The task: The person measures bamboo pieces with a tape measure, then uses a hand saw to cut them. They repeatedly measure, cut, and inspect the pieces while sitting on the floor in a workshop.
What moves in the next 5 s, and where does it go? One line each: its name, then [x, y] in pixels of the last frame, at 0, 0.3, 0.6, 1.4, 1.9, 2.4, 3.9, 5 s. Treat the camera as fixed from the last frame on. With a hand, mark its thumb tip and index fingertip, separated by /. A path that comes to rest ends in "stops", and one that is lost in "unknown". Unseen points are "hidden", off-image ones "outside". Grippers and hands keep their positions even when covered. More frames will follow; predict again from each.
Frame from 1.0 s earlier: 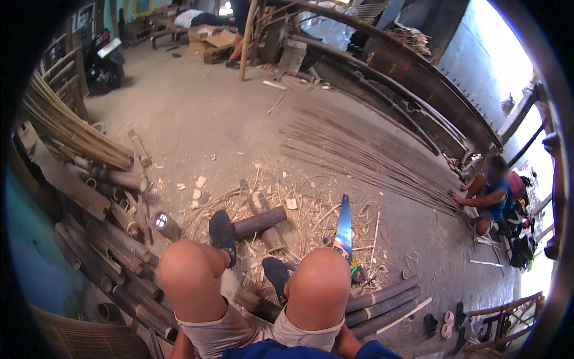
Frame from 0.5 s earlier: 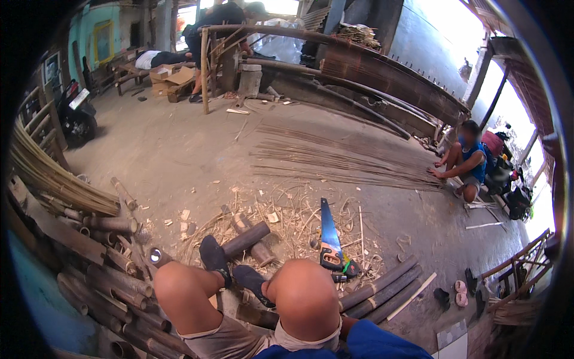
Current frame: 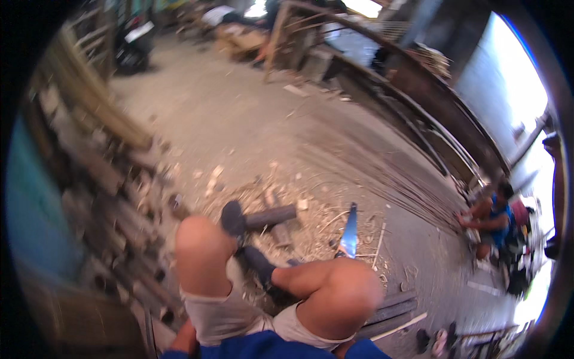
dark bamboo tube: [269, 217] [269, 217] [269, 217] [269, 217] [269, 217] [276, 213] [209, 177] [229, 200]
light wooden block: hidden [211, 254] [211, 255] [249, 235] [248, 240] stops
long machete knife: hidden hidden hidden [315, 265] [315, 265] [315, 265] [404, 248] [263, 239]
left hand: [220, 283]/[218, 271] [221, 288]/[215, 273] [228, 283]/[204, 262] [224, 271]/[209, 248] unknown
right hand: [276, 284]/[275, 294] [305, 295]/[305, 303] [314, 302]/[312, 304] [298, 325]/[298, 320] [294, 325]/[295, 318] [314, 299]/[320, 294] [390, 283]/[386, 287] [262, 267]/[269, 269]

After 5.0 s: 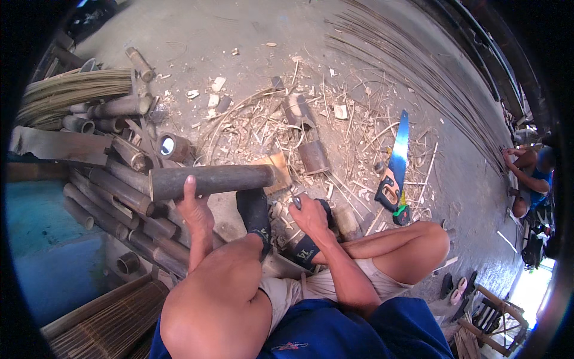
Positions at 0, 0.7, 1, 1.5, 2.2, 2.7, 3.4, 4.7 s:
dark bamboo tube: [212, 180] [216, 175] [231, 196] [242, 189] [223, 159] stops
long machete knife: [289, 185] [286, 175] [272, 168] [269, 161] [280, 151] [266, 139] [277, 147] [275, 148]
left hand: [191, 179]/[180, 174] [176, 180]/[177, 169] [188, 200]/[204, 198] [259, 201]/[249, 172] [202, 150]/[192, 149] [203, 146]/[194, 145] [203, 151]/[195, 147] [202, 152]/[191, 146]
right hand: [291, 205]/[300, 205] [291, 206]/[299, 211] [281, 204]/[291, 210] [283, 200]/[293, 204] [289, 188]/[297, 192] [281, 182]/[289, 181] [286, 185]/[295, 186] [284, 187]/[295, 188]

